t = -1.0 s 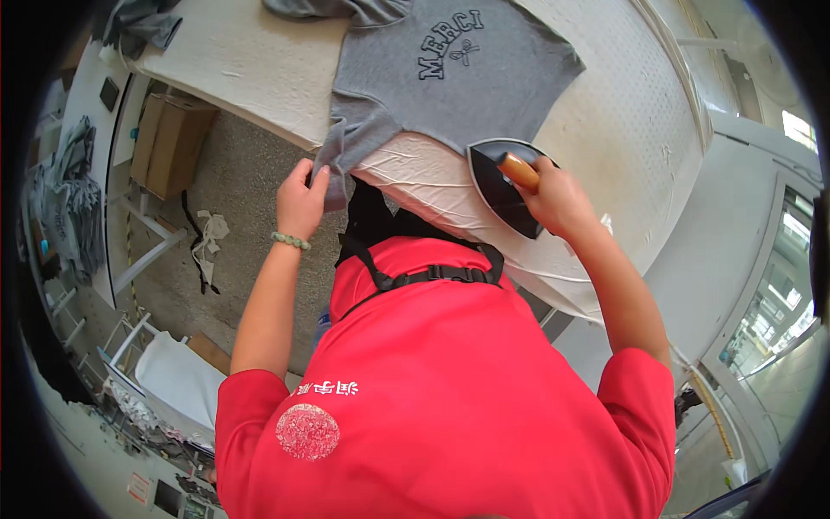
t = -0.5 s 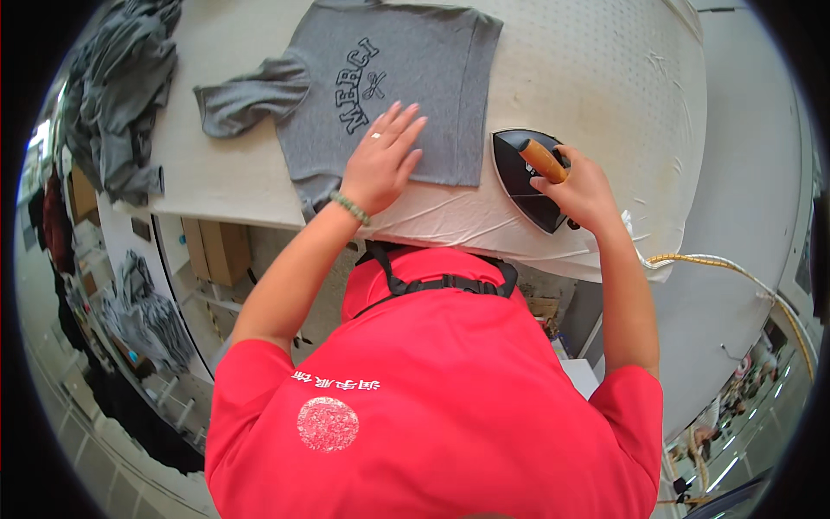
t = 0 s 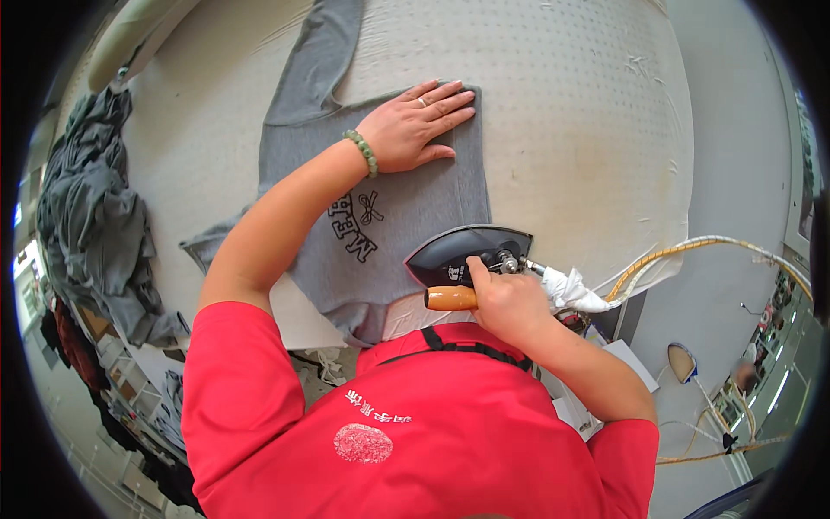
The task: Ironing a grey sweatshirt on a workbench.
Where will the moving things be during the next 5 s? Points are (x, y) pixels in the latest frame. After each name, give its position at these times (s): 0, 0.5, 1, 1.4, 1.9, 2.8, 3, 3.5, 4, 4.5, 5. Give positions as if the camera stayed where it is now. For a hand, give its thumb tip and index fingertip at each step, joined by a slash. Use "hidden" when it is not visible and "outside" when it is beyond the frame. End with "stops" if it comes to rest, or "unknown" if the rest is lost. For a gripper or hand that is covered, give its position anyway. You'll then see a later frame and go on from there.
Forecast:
grey MERCI hooded sweatshirt: (376, 201) (383, 211) (377, 206) (379, 209) (385, 213) (385, 209) (393, 216) (383, 206) (381, 195) (369, 188) (367, 183)
black steam iron with wooden handle: (469, 262) (474, 231) (466, 214) (476, 110) (406, 106) (370, 156) (339, 139) (482, 109) (500, 224) (585, 211) (604, 183)
left hand: (453, 148)/(471, 105) (472, 107)/(450, 98) (470, 92)/(460, 75) (368, 93)/(357, 87) (300, 93)/(287, 89) (296, 63)/(284, 64) (284, 58)/(279, 64) (282, 60)/(277, 68) (389, 165)/(379, 117) (490, 230)/(488, 180) (283, 282)/(276, 280)
right hand: (480, 300)/(474, 258) (490, 269)/(484, 210) (480, 247)/(475, 197) (495, 111)/(497, 82) (416, 108)/(417, 82) (372, 171)/(373, 135) (330, 157)/(340, 133) (481, 91)/(506, 85) (522, 248)/(515, 213) (602, 207)/(612, 191) (622, 168)/(630, 159)

